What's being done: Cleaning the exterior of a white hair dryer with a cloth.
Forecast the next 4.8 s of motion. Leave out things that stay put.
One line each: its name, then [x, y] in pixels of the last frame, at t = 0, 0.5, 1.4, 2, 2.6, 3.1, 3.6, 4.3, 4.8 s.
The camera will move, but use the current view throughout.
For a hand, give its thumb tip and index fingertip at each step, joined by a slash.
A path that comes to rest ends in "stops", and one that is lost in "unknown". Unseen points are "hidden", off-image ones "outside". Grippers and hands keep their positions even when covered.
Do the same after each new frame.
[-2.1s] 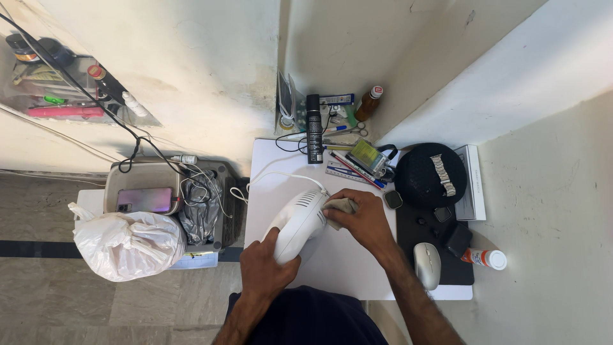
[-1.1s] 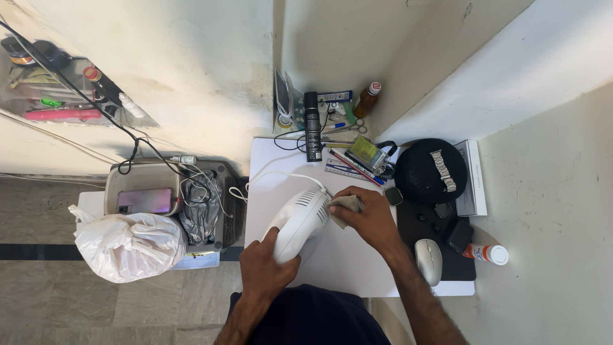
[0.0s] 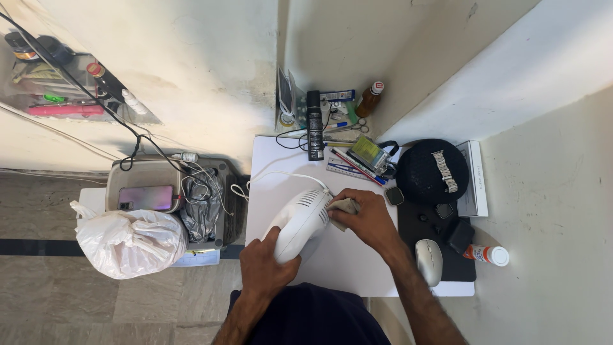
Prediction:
left hand: [293, 257]/[279, 230] [297, 255]/[284, 230] [285, 256]/[272, 240] [289, 255]/[275, 231] [291, 257]/[278, 233] [292, 258]/[279, 232] [290, 257]/[275, 232] [291, 258]/[278, 236] [289, 258]/[278, 236]
right hand: [330, 213]/[331, 207] [328, 212]/[331, 206] [339, 217]/[340, 209] [325, 218]/[326, 211] [325, 215]/[325, 208] [337, 223]/[337, 217] [331, 216]/[331, 209] [325, 213]/[325, 206] [330, 221]/[331, 213]

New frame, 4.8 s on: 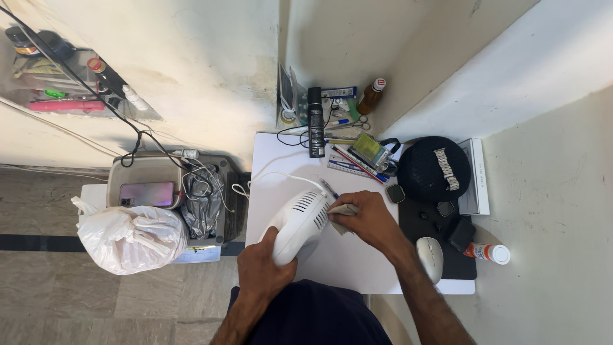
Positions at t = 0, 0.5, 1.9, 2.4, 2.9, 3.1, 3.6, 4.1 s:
small grey-beige cloth: [343, 212] [344, 207] [341, 208] [341, 207] [341, 203] [340, 201] [358, 200] [346, 206]
right hand: [331, 217]/[332, 209] [330, 211]/[330, 204] [328, 212]/[328, 204] [330, 212]/[330, 205] [328, 206]/[329, 199] [328, 207]/[329, 200] [345, 209]/[346, 202] [333, 211]/[333, 205]

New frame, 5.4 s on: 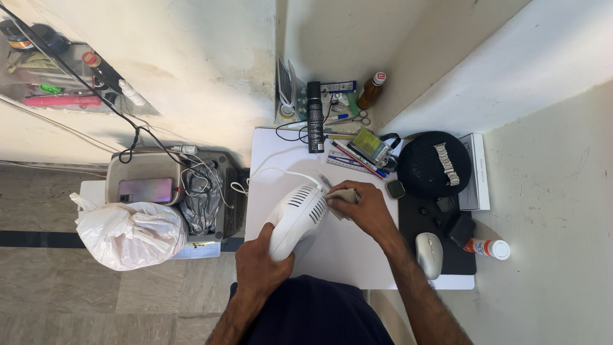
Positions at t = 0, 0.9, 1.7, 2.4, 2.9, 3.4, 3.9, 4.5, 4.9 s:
white hair dryer: [295, 219] [294, 219] [290, 217] [295, 220] [297, 220] [301, 208] [286, 216] [291, 217] [292, 212]
small grey-beige cloth: [342, 198] [339, 199] [359, 201] [340, 199] [354, 188] [378, 201] [364, 215] stops
left hand: [287, 250]/[274, 227] [286, 250]/[273, 227] [283, 249]/[269, 231] [285, 250]/[273, 226] [287, 250]/[275, 226] [298, 226]/[297, 206] [290, 242]/[296, 219] [313, 238]/[315, 220] [287, 236]/[283, 214]
right hand: [330, 203]/[330, 196] [328, 203]/[328, 197] [348, 205]/[347, 197] [328, 203]/[328, 196] [344, 185]/[344, 177] [373, 198]/[370, 190] [359, 207]/[354, 204] [353, 210]/[349, 205] [352, 215]/[351, 206]

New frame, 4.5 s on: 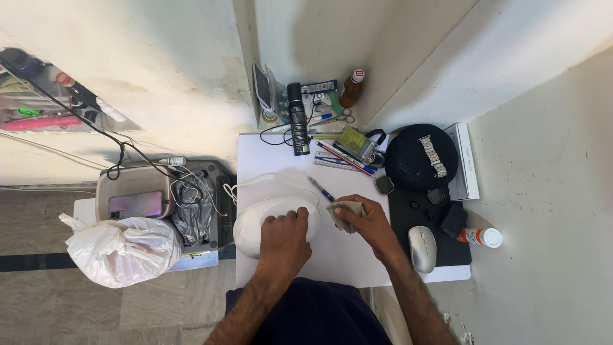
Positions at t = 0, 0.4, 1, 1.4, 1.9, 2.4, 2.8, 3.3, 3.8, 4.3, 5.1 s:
white hair dryer: [276, 222] [275, 217] [281, 226] [283, 231] [287, 232] stops
small grey-beige cloth: [345, 213] [348, 212] [332, 212] [332, 220] [336, 219] [332, 217] [350, 214] [341, 217] stops
left hand: [300, 241]/[300, 223] [271, 242]/[267, 220] [277, 258]/[268, 239] [283, 263]/[280, 242] [292, 265]/[291, 244] [292, 267]/[291, 244] [288, 265]/[289, 242] [290, 267]/[290, 246] stops
right hand: [338, 210]/[335, 206] [336, 216]/[336, 206] [316, 217]/[315, 209] [315, 226]/[315, 219] [323, 226]/[326, 221] [320, 223]/[320, 218] [333, 222]/[334, 216] [330, 225]/[331, 219] [325, 230]/[329, 223] [324, 228]/[327, 224] [325, 225]/[326, 219]

